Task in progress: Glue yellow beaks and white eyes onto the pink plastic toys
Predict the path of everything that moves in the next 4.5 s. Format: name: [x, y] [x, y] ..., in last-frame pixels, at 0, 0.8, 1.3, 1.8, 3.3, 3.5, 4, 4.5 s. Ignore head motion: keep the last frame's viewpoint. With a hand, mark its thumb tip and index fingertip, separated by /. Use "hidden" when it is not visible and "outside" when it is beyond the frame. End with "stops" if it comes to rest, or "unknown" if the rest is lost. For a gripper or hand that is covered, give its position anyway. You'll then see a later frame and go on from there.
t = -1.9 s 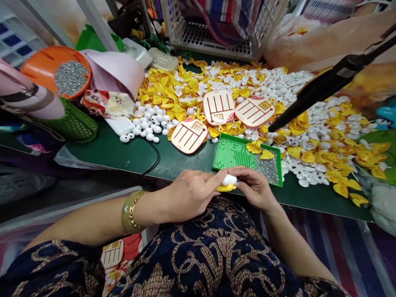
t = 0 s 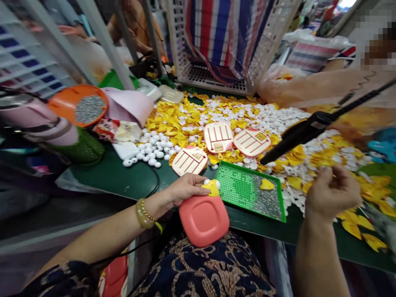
pink and cream plastic toy: [204, 218] [167, 221] [175, 216] [191, 215] [226, 212] [226, 213] stops
black electric screwdriver: [297, 136] [297, 136] [297, 136] hidden [280, 170] [294, 169] [284, 180] [272, 178]
white plastic eye pair: [212, 182] [166, 185] [176, 184] [201, 189] [227, 180] stops
left hand: [212, 194]/[215, 186] [168, 195]/[171, 189] [180, 196]/[183, 186] [202, 204]/[207, 192] [230, 189]/[229, 185] [230, 189]/[228, 187] [229, 191]/[223, 188] [229, 191]/[225, 190]
right hand: [314, 168]/[311, 165] [171, 159]/[170, 156] [195, 138]/[196, 130] unknown

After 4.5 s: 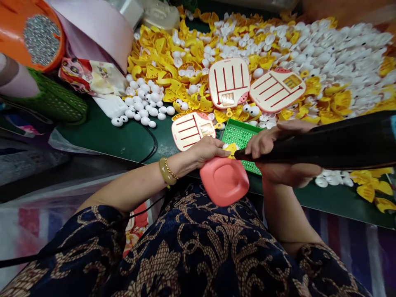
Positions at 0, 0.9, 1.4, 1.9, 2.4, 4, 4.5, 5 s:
pink and cream plastic toy: [193, 130] [193, 130] [193, 130] [193, 130] [193, 130] [187, 135] [186, 130] [155, 177]
black electric screwdriver: [325, 144] [324, 137] [312, 138] outside [373, 142] outside stops
right hand: [310, 177]/[284, 129] [297, 156]/[288, 127] [278, 153]/[275, 127] outside/[359, 118] [341, 175]/[310, 119] [179, 165]/[183, 129] [199, 147]/[185, 131] [183, 176]/[151, 178]

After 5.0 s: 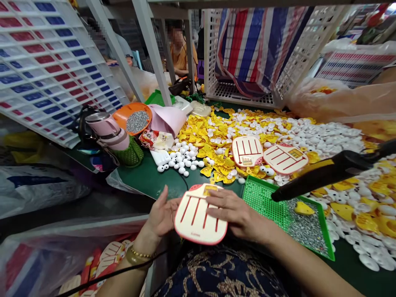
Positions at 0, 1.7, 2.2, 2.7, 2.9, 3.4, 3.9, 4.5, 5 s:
pink and cream plastic toy: [201, 214] [252, 244] [257, 237] [260, 242] [257, 241] [233, 235] [221, 229] [232, 228] [243, 232]
yellow beak half: hidden [252, 202] [270, 207] [276, 211] [272, 210] [244, 204] [225, 196] [234, 194] [242, 197]
right hand: [222, 218]/[204, 213] [253, 205]/[246, 205] [279, 211]/[264, 213] [283, 216]/[268, 219] [278, 218]/[265, 223] [244, 214]/[242, 210] [227, 181]/[228, 181] [269, 201]/[274, 209] [264, 203]/[262, 189]

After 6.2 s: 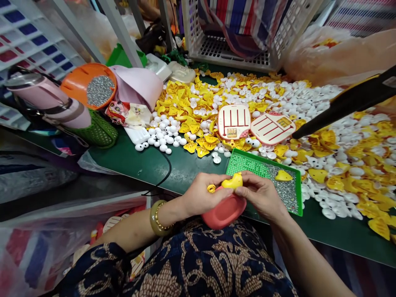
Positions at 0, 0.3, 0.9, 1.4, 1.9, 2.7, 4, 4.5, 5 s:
pink and cream plastic toy: [224, 209] [222, 218] [210, 212] [185, 195] [193, 179] [198, 184] [212, 190] [216, 183] [239, 205]
black electric screwdriver: [350, 101] [350, 101] [350, 101] [350, 101] [350, 101] [350, 101] [350, 101] [350, 101] [361, 135]
yellow beak half: [233, 181] [227, 185] [210, 183] [184, 172] [214, 190] [225, 195] [233, 190] [222, 173] [241, 172]
white plastic eye pair: hidden hidden hidden hidden [217, 180] [224, 188] [231, 184] [228, 167] [240, 167]
left hand: [234, 192]/[239, 187] [231, 193]/[232, 196] [212, 190]/[216, 190] [188, 178]/[192, 177] [209, 193]/[215, 173] [213, 197]/[228, 176] [227, 192]/[229, 189] [226, 182]/[227, 174] [244, 179]/[244, 176]
right hand: [233, 190]/[232, 183] [228, 190]/[227, 187] [217, 158]/[213, 158] [183, 140]/[180, 140] [225, 186]/[217, 175] [234, 190]/[223, 185] [229, 193]/[229, 179] [251, 181]/[282, 165] unknown

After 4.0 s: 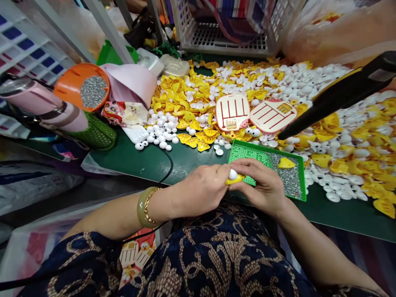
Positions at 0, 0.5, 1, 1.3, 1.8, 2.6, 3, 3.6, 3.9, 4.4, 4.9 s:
pink and cream plastic toy: [213, 181] [217, 175] [242, 194] [244, 194] [245, 190] [245, 193] stops
black electric screwdriver: [337, 95] [337, 95] [360, 116] [371, 128] [305, 131] [342, 142] [325, 151] [314, 137] [351, 146] [308, 146] [337, 138]
yellow beak half: [235, 180] [223, 164] [242, 162] [242, 164] [241, 162] [242, 164] [242, 164] [241, 162] [243, 164] stops
white plastic eye pair: [232, 174] [228, 157] [241, 157] [241, 160] stops
left hand: [228, 182]/[231, 179] [227, 172]/[228, 165] [245, 169]/[245, 166] [245, 169]/[244, 169] [245, 168]/[244, 166] [243, 168]/[244, 167] [244, 169]/[245, 168] stops
right hand: [231, 183]/[229, 169] [252, 169]/[282, 151] unknown

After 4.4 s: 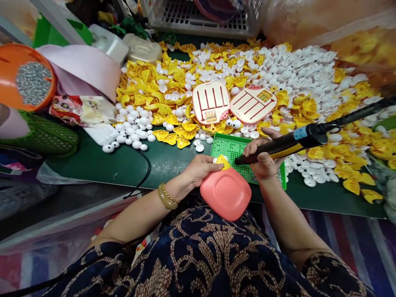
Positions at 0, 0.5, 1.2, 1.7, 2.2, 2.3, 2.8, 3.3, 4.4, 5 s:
black electric screwdriver: [282, 145] [311, 144] [277, 139] [308, 142] [319, 143] [319, 143] [276, 134] [266, 134] [279, 135] [291, 129]
left hand: [226, 167]/[225, 167] [227, 168]/[225, 168] [226, 169]/[224, 169] [216, 168]/[221, 162] [219, 170]/[228, 163] [219, 168]/[226, 163] [224, 166]/[224, 162] [226, 165]/[226, 162] [227, 168]/[225, 166] [229, 167]/[226, 166]
right hand: [258, 154]/[262, 134] [295, 157]/[291, 119] [258, 160]/[257, 118] [323, 152]/[311, 113] [395, 178]/[330, 119] [371, 163]/[326, 117] [255, 147]/[258, 121] [242, 148]/[248, 124] [258, 163]/[251, 118] [259, 145]/[256, 116]

